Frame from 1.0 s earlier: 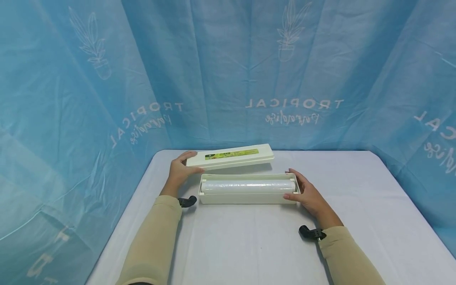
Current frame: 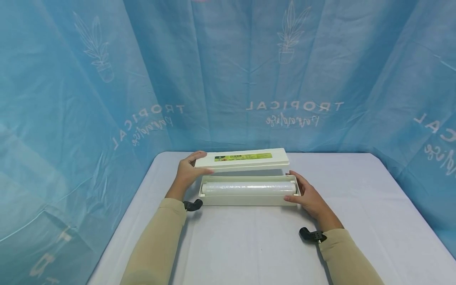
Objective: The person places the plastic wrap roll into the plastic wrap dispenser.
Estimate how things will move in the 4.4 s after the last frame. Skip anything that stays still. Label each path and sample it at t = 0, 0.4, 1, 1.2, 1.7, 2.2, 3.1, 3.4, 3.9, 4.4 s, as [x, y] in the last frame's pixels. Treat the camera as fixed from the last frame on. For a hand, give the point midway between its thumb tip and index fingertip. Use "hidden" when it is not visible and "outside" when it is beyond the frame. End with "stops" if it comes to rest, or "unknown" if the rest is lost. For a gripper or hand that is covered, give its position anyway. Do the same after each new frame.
white dispenser lid with green label: [242, 159] [244, 161] [244, 163] [245, 165] [247, 170] [249, 173] [249, 177] stops
left hand: [206, 161] [206, 163] [205, 166] [205, 167] [208, 171] [209, 175] [208, 178] stops
right hand: [281, 183] [281, 183] [282, 183] [282, 183] [282, 183] [282, 184] [289, 178] [287, 175] [281, 180] [282, 181]

